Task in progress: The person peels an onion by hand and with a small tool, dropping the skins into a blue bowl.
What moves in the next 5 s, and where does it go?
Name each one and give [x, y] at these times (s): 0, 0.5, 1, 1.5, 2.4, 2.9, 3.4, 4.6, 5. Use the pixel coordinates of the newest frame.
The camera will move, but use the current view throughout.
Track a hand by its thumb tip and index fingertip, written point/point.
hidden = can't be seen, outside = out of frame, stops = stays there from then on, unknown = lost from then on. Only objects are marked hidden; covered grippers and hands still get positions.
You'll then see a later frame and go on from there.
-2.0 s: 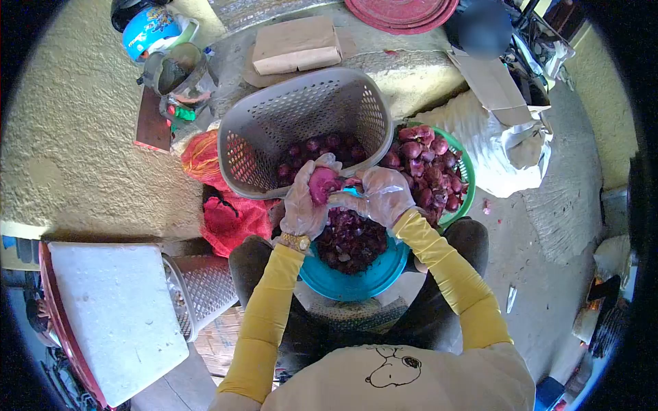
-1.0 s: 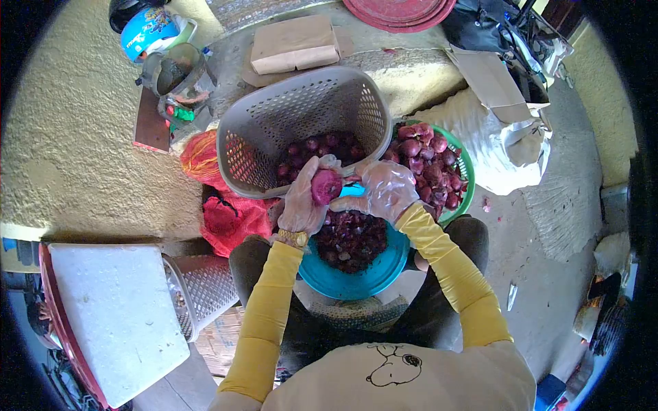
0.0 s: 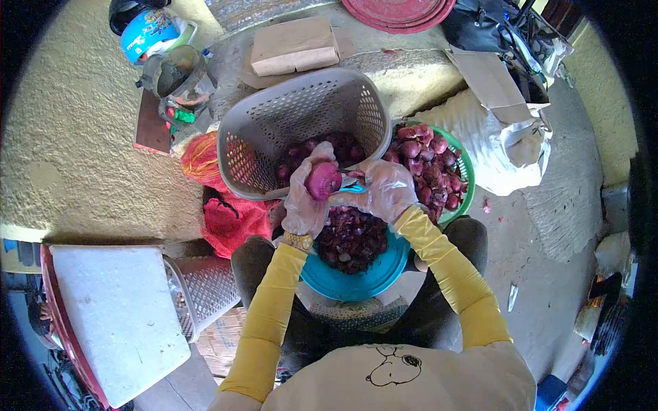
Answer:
left hand: [301, 168]/[323, 158] [331, 170]/[338, 157] [315, 169]/[331, 158] [309, 160]/[322, 151] [312, 159]/[336, 148] [315, 160]/[334, 152] [313, 159]/[329, 148] [316, 158]/[331, 151] [306, 159]/[320, 147]
right hand: [335, 201]/[360, 175] [338, 200]/[370, 177] [338, 199]/[370, 175] [332, 196]/[358, 177] [342, 197]/[374, 173] [342, 198]/[366, 173] [339, 196]/[369, 175] [337, 196]/[368, 176] [334, 197]/[359, 172]

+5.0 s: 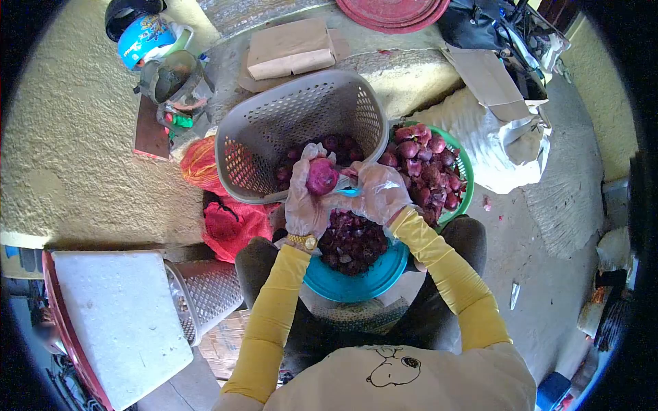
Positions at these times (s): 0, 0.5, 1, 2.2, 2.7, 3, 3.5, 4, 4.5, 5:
peeled red onion: [322, 176] [327, 178] [325, 176] [325, 175] [327, 175] [325, 173] [330, 176] [332, 175] [314, 178] [304, 177]
small red-handled knife: [350, 174] [353, 175] [353, 176] [354, 176] [358, 174] [357, 175] [355, 176] [357, 181] [349, 210] [351, 213]
left hand: [302, 163]/[316, 150] [311, 174]/[326, 153] [309, 161]/[323, 151] [302, 163]/[319, 148] [313, 163]/[332, 147] [301, 161]/[324, 147] [309, 161]/[332, 149] [337, 174]/[335, 153] [290, 160]/[313, 152] [280, 163]/[302, 154]
right hand: [331, 200]/[356, 174] [334, 200]/[365, 176] [334, 198]/[363, 177] [334, 198]/[362, 177] [336, 186]/[349, 180] [335, 194]/[346, 182] [335, 193]/[355, 173] [335, 192]/[352, 182] [339, 230]/[354, 212] [343, 236]/[366, 218]

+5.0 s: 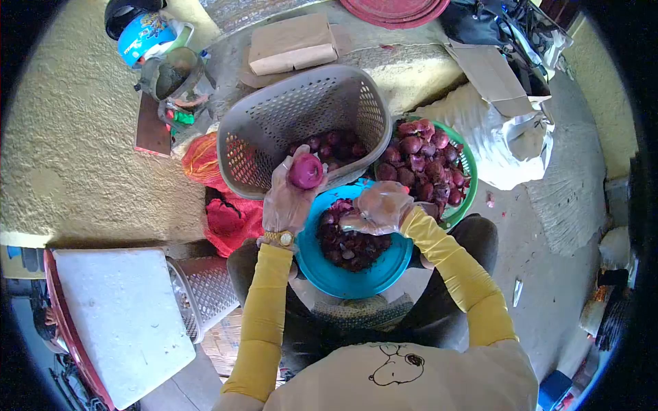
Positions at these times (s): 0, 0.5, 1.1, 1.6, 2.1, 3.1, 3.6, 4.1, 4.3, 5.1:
peeled red onion: [306, 172] [310, 173] [322, 175] [328, 177] [333, 176] [327, 170] [332, 167] [325, 168] [323, 167] [329, 163]
small red-handled knife: [355, 209] [379, 202] [354, 174] [360, 169] [360, 169] [357, 171] [359, 168] [356, 171] [353, 171] [353, 164]
left hand: [282, 158]/[305, 149] [291, 160]/[310, 151] [300, 159]/[320, 148] [343, 189]/[330, 158] [312, 154]/[336, 150] [308, 156]/[325, 146] [315, 158]/[329, 142] [305, 151]/[320, 141] [299, 153]/[313, 137] [306, 153]/[323, 137]
right hand: [347, 232]/[370, 214] [353, 240]/[371, 213] [335, 200]/[357, 176] [344, 194]/[369, 167] [344, 201]/[368, 166] [338, 189]/[364, 174] [339, 189]/[364, 168] [336, 188]/[361, 174] [336, 187]/[357, 171] [341, 167]/[344, 184]

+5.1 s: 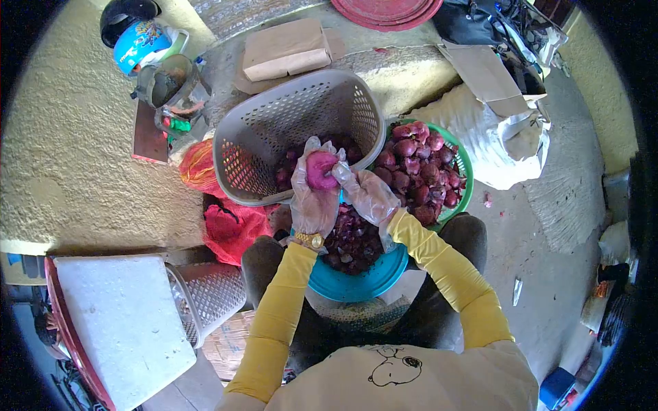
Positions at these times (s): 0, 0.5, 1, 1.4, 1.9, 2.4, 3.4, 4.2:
peeled red onion: [322, 170] [307, 170] [307, 182] [308, 180] [312, 183] [325, 190] [322, 180] [315, 177]
small red-handled knife: [347, 170] [344, 207] [368, 215] [369, 214] [369, 207] [353, 185] [357, 164] [354, 171]
left hand: [299, 159]/[316, 143] [281, 160]/[299, 144] [283, 164]/[306, 157] [285, 163]/[308, 155] [291, 162]/[316, 157] [309, 170]/[337, 173] [297, 174]/[325, 154] [297, 167]/[312, 154]
right hand: [334, 173]/[338, 189] [332, 221]/[348, 217] [343, 244]/[361, 226] [343, 245]/[361, 223] [338, 238]/[360, 214] [336, 211]/[360, 185] [340, 175]/[348, 181] [340, 185]/[345, 183]

